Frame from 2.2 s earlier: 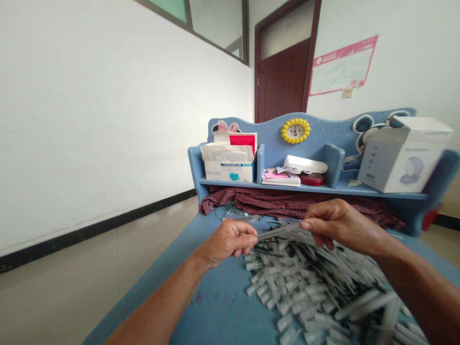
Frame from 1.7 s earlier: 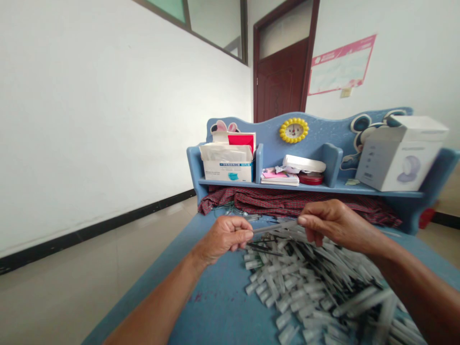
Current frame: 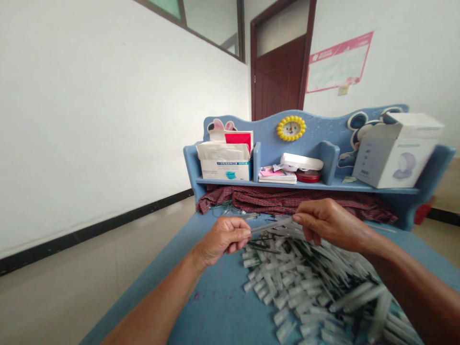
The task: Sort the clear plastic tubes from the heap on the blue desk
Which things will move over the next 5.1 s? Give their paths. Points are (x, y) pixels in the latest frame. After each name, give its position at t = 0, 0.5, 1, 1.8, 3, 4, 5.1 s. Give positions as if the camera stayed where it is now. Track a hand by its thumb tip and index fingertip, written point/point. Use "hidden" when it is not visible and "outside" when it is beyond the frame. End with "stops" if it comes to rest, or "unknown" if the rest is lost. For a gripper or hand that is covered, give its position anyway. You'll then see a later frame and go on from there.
clear plastic tube: (272, 225) (270, 226) (256, 222) (280, 231) hidden hidden hidden
clear plastic tube: hidden hidden hidden hidden hidden (242, 218) (270, 219)
left hand: (252, 233)/(249, 237) (254, 234)/(250, 239) (239, 227)/(238, 231) (261, 238)/(258, 243) (204, 258)/(195, 273) (231, 224)/(230, 223) (258, 235)/(260, 235)
right hand: (293, 219)/(301, 230) (292, 224)/(294, 232) (314, 214)/(320, 226) (300, 235)/(298, 231) unknown

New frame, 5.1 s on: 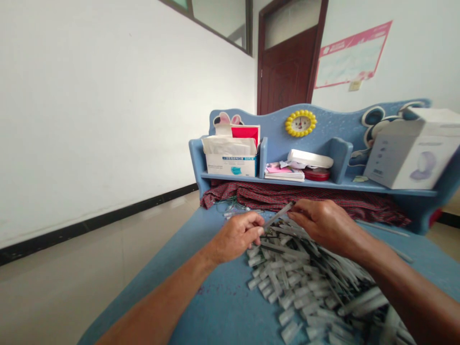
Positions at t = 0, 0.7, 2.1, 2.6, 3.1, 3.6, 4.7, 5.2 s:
clear plastic tube: (277, 217) (279, 227) (279, 229) (278, 229) (279, 230) (280, 232) (281, 234) (266, 229)
left hand: (264, 232)/(265, 232) (266, 232)/(264, 236) (265, 234)/(263, 240) (265, 234)/(262, 240) (266, 235)/(263, 241) (266, 234)/(262, 246) (267, 236)/(261, 247) (254, 230)/(249, 237)
right hand: (291, 213)/(295, 218) (296, 222)/(309, 234) (295, 226)/(302, 229) (294, 225)/(304, 232) (296, 223)/(311, 238) (306, 229)/(309, 232) (303, 232)/(309, 243) (321, 226)/(326, 237)

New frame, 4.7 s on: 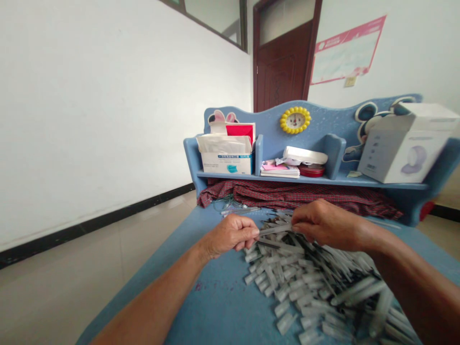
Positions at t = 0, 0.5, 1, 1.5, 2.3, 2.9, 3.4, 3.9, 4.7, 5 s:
clear plastic tube: (275, 230) (262, 226) (250, 215) (279, 230) (278, 233) (336, 303) (326, 228) hidden hidden hidden
left hand: (262, 233)/(257, 243) (249, 227)/(245, 234) (241, 219)/(237, 225) (265, 234)/(261, 242) (264, 240)/(256, 248) (309, 309)/(295, 339) (235, 242)/(228, 254) (247, 235)/(240, 243) (231, 215)/(234, 216) (232, 216)/(234, 217)
right hand: (297, 227)/(303, 239) (313, 221)/(318, 232) (312, 224)/(320, 233) (289, 233)/(293, 235) (298, 233)/(313, 241) unknown

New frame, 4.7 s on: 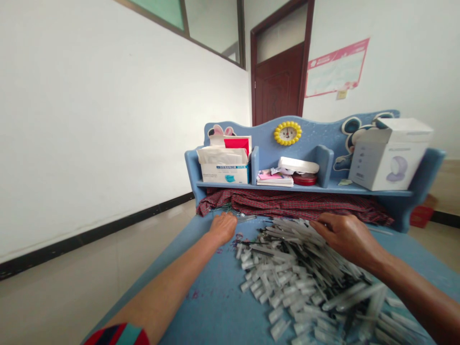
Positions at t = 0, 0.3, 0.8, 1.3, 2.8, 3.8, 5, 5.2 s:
clear plastic tube: hidden (242, 217) (279, 216) (278, 226) (274, 228) (274, 229) stops
left hand: (230, 224)/(233, 225) (231, 224)/(233, 225) (264, 231)/(266, 233) (265, 239)/(266, 239) (261, 234)/(260, 241) (262, 235)/(260, 243) (260, 234)/(257, 246) (261, 235)/(258, 248)
right hand: (312, 222)/(319, 233) (314, 221)/(321, 232) (293, 210)/(294, 211) (290, 215)/(301, 230) (288, 222)/(297, 233) (286, 221)/(297, 239) (289, 224)/(292, 222) (287, 227)/(290, 222)

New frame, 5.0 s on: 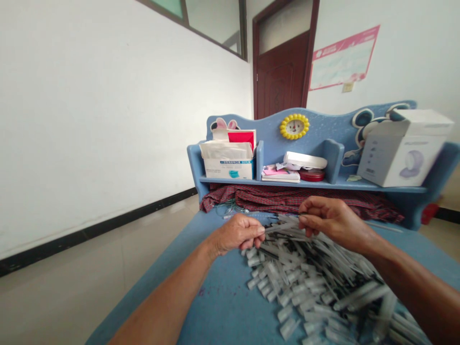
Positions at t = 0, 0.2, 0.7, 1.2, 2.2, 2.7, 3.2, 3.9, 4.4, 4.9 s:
clear plastic tube: (281, 227) (282, 228) (255, 223) (258, 221) (281, 238) (282, 239) (284, 240) (290, 239) (295, 247) (296, 245)
left hand: (267, 230)/(264, 243) (269, 232)/(265, 245) (246, 225)/(243, 231) (251, 224)/(247, 229) (272, 242)/(268, 247) (270, 243)/(267, 245) (272, 244)/(270, 247) (273, 242)/(266, 250) (272, 249)/(270, 257) (271, 248)/(269, 246)
right hand: (298, 221)/(301, 219) (297, 223)/(299, 219) (313, 214)/(313, 210) (317, 222)/(316, 225) (292, 233)/(308, 248) (296, 239)/(312, 251) (297, 239)/(312, 253) (312, 243)/(326, 256) (322, 255)/(323, 255) (318, 250)/(319, 251)

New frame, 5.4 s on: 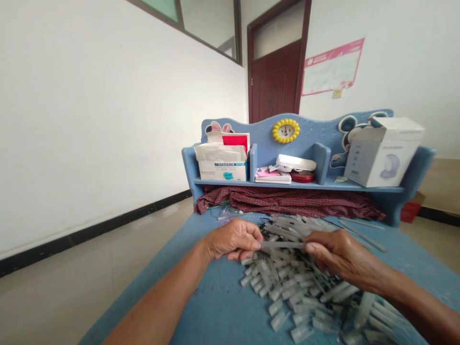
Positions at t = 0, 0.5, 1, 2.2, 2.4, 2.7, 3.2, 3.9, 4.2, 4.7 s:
clear plastic tube: (284, 245) (284, 245) (282, 248) (283, 238) (284, 238) (284, 236) (282, 240) (283, 243) (285, 238) (282, 236)
left hand: (263, 248)/(260, 246) (262, 247)/(261, 247) (262, 248)/(261, 248) (264, 236)/(258, 239) (263, 233)/(255, 244) (264, 227)/(255, 243) (264, 224)/(255, 253) (266, 227)/(254, 257) (266, 227)/(253, 258) (267, 235)/(264, 239)
right hand: (305, 248)/(316, 265) (303, 250)/(310, 259) (304, 245)/(318, 269) (305, 243)/(320, 269) (307, 247)/(311, 257) (312, 249)/(309, 249) (308, 246)/(318, 269) (307, 251)/(313, 266) (311, 247)/(312, 250) (308, 249)/(314, 262)

